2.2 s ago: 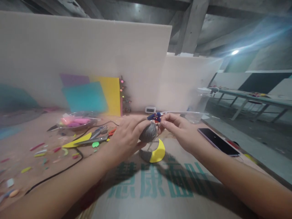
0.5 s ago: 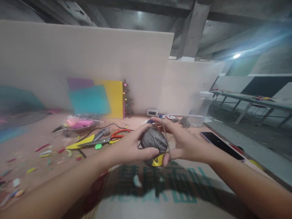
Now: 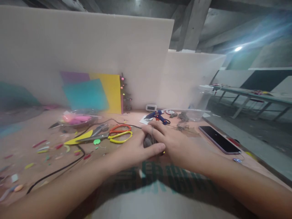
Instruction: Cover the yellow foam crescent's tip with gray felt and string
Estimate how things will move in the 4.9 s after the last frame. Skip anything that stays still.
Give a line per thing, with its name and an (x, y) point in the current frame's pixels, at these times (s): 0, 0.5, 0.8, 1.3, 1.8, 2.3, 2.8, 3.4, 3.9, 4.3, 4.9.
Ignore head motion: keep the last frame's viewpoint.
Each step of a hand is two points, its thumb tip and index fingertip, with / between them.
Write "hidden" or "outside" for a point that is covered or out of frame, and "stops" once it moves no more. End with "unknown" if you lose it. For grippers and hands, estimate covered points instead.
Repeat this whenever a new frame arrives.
ball of gray yarn: (149, 142) (151, 141) (161, 121) (160, 126) (160, 126) (159, 128) (159, 128) (161, 130) (162, 124) (161, 121) (156, 128)
left hand: (161, 143)/(157, 131) (153, 127)/(150, 128) (152, 123)/(151, 115) (149, 127)/(153, 121) (147, 125)/(147, 122) (150, 134)/(155, 129) (147, 127)/(148, 130) (148, 127)/(153, 123) (143, 114)/(142, 114) (143, 117)/(145, 106) (156, 140)/(157, 114)
right hand: (155, 154)/(142, 130) (151, 151)/(142, 127) (162, 130)/(158, 112) (169, 130)/(151, 122) (159, 140)/(155, 117) (153, 147)/(154, 119) (156, 140)/(154, 119) (173, 125)/(150, 128) (169, 111)/(150, 127) (168, 111)/(150, 123) (162, 117)/(144, 123)

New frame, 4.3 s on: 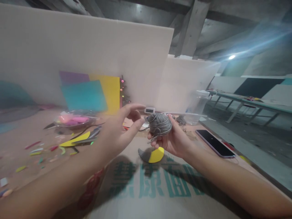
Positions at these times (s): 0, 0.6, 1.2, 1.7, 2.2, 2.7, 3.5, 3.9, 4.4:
ball of gray yarn: (160, 124) (155, 131) (149, 130) (146, 129) (152, 130) (139, 123) (127, 111) (128, 113) (128, 113)
left hand: (143, 121)/(145, 110) (156, 144)/(157, 117) (145, 122)/(148, 124) (145, 125)/(150, 124) (150, 134)/(147, 117) (138, 119)/(140, 119) (105, 94)/(108, 100) (113, 101)/(115, 104) (132, 132)/(130, 134)
right hand: (167, 115)/(150, 126) (161, 120)/(143, 126) (152, 128)/(148, 123) (156, 125)/(150, 120) (152, 132)/(149, 123) (156, 124)/(153, 117) (125, 114)/(126, 108) (130, 114)/(131, 106) (163, 138)/(160, 135)

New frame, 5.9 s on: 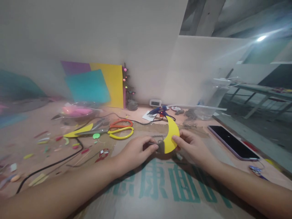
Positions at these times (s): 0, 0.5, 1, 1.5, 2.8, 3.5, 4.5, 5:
ball of gray yarn: (132, 105) (132, 105) (132, 105) (132, 105) (164, 139) (165, 144) (166, 145) (167, 149)
yellow foam crescent with gray yarn-wrapped tip: (169, 142) (174, 151) (175, 154) (167, 144) (166, 156) stops
left hand: (157, 146)/(156, 148) (158, 147)/(157, 152) (161, 156)/(160, 157) (156, 149)/(155, 153) (168, 150)/(171, 127) (161, 131)/(158, 137) (166, 141)/(167, 131) (161, 140)/(163, 140)
right hand: (171, 136)/(174, 143) (169, 146)/(166, 130) (167, 152)/(163, 151) (177, 135)/(169, 133) (180, 143)/(168, 122) (170, 147)/(164, 132) (170, 159)/(167, 133) (170, 161)/(167, 134)

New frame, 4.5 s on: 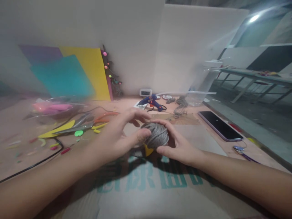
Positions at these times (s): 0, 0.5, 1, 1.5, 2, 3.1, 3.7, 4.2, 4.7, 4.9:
ball of gray yarn: (156, 135) (156, 138) (155, 141) (157, 136) (158, 135) (148, 129) (148, 127) (141, 123) (121, 98) (115, 93)
left hand: (150, 133)/(152, 121) (145, 132)/(147, 131) (148, 124)/(145, 131) (147, 131)/(145, 132) (147, 128)/(148, 125) (149, 144)/(153, 114) (147, 144)/(152, 118) (136, 116)/(146, 121) (125, 104)/(122, 91) (116, 101)/(117, 89)
right hand: (155, 151)/(153, 123) (155, 153)/(153, 125) (156, 153)/(154, 127) (157, 148)/(156, 124) (159, 146)/(157, 124) (157, 134)/(155, 121) (158, 133)/(157, 122) (161, 130)/(159, 122) (157, 131)/(156, 124) (155, 130)/(154, 124)

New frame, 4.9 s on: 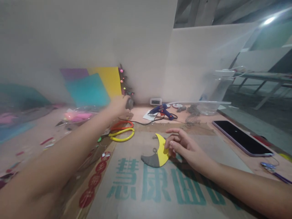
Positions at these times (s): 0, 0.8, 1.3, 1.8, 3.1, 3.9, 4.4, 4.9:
ball of gray yarn: (129, 103) (132, 110) stops
yellow foam crescent with gray yarn-wrapped tip: (162, 156) (162, 156) (162, 149) (166, 149) (169, 151) (165, 146) stops
left hand: (129, 111)/(130, 100) (142, 136)/(140, 137) (154, 159)/(152, 157) (154, 147)/(154, 149) (154, 146)/(151, 150) (153, 144)/(152, 146) (154, 146)/(153, 149) (153, 145)/(152, 150)
right hand: (168, 140)/(166, 134) (172, 138)/(169, 133) (169, 138)/(166, 132) (173, 137)/(175, 141) (170, 143)/(162, 134) (167, 143)/(166, 141) (168, 145)/(164, 140) (166, 147)/(165, 146)

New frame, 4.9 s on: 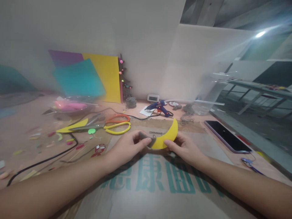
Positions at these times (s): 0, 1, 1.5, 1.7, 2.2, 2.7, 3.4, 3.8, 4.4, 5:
yellow foam crescent with gray yarn-wrapped tip: (162, 142) (161, 156) (165, 155) (166, 156) (170, 152) (165, 152) (164, 145) (163, 140) (163, 150) (156, 162)
left hand: (151, 139)/(149, 143) (153, 140)/(148, 148) (152, 138)/(145, 146) (153, 140)/(148, 148) (154, 145)/(152, 149) (152, 140)/(147, 147) (148, 135)/(145, 142) (148, 133)/(144, 140) (149, 135)/(147, 139) (149, 141)/(151, 139)
right hand: (163, 141)/(162, 140) (168, 135)/(161, 130) (169, 132)/(165, 126) (162, 150)/(156, 133) (160, 150)/(161, 150) (162, 142)/(160, 144) (179, 131)/(169, 133) (172, 140)/(165, 138) (168, 143)/(161, 137) (160, 146)/(160, 146)

